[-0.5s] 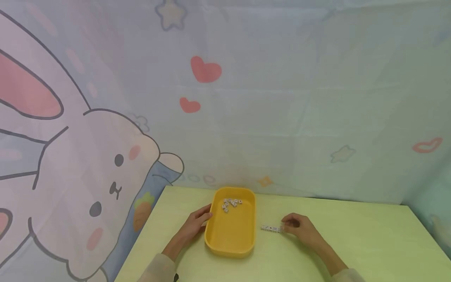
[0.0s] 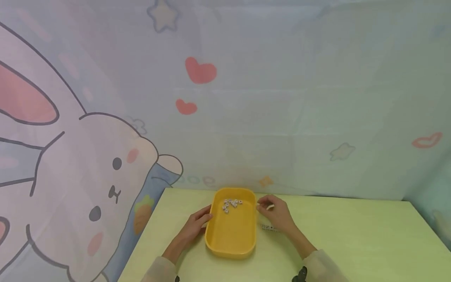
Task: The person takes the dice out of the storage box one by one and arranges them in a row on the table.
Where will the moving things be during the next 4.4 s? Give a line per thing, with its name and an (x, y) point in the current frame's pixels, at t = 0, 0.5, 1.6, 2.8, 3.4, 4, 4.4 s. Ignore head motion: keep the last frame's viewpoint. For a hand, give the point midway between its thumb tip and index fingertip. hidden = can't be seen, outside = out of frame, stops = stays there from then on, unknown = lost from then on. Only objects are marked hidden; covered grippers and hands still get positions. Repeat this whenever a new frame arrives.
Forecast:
right hand: (253, 201) (226, 197) (225, 210) (226, 217) (224, 219) (223, 219) (228, 206)

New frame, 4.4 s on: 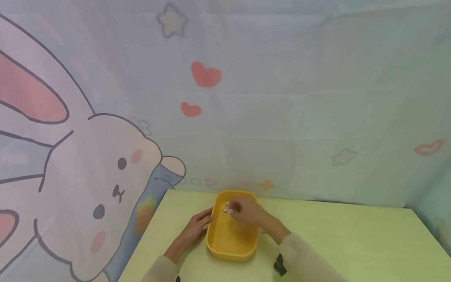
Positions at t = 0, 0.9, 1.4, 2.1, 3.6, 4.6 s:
small white die: (231, 211) (288, 232) (288, 235) (287, 238) stops
right hand: (230, 208) (283, 228) (282, 232) (281, 233) (231, 205) (221, 211)

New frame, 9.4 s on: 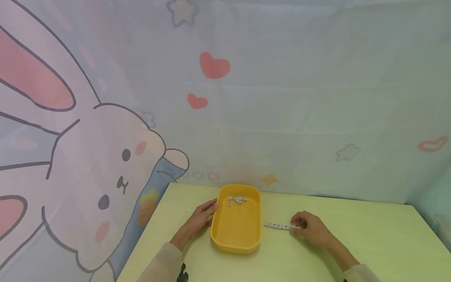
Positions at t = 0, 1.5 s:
right hand: (285, 220) (227, 202)

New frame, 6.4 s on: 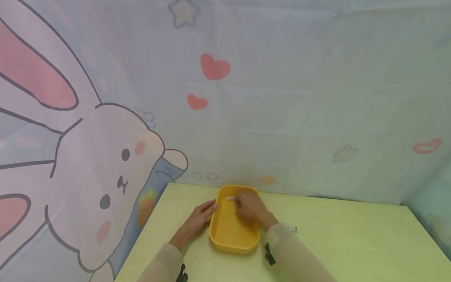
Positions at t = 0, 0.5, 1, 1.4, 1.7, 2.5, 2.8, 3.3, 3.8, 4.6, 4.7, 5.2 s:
small white die: hidden hidden hidden (264, 195) (286, 206) (302, 227) stops
right hand: (235, 203) (235, 203) (238, 195) (259, 193) (279, 202) (294, 222) (293, 220) (291, 221) (287, 211) (245, 189) (243, 189) (238, 193)

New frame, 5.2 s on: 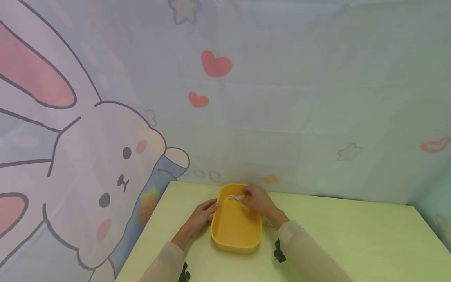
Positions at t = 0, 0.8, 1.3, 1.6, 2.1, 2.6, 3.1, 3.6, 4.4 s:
small white die: hidden hidden hidden (248, 193) (294, 210) (309, 228) (307, 228) stops
right hand: (240, 193) (243, 199) (240, 200) (245, 192) (287, 206) (302, 223) (299, 222) (296, 221) (292, 217)

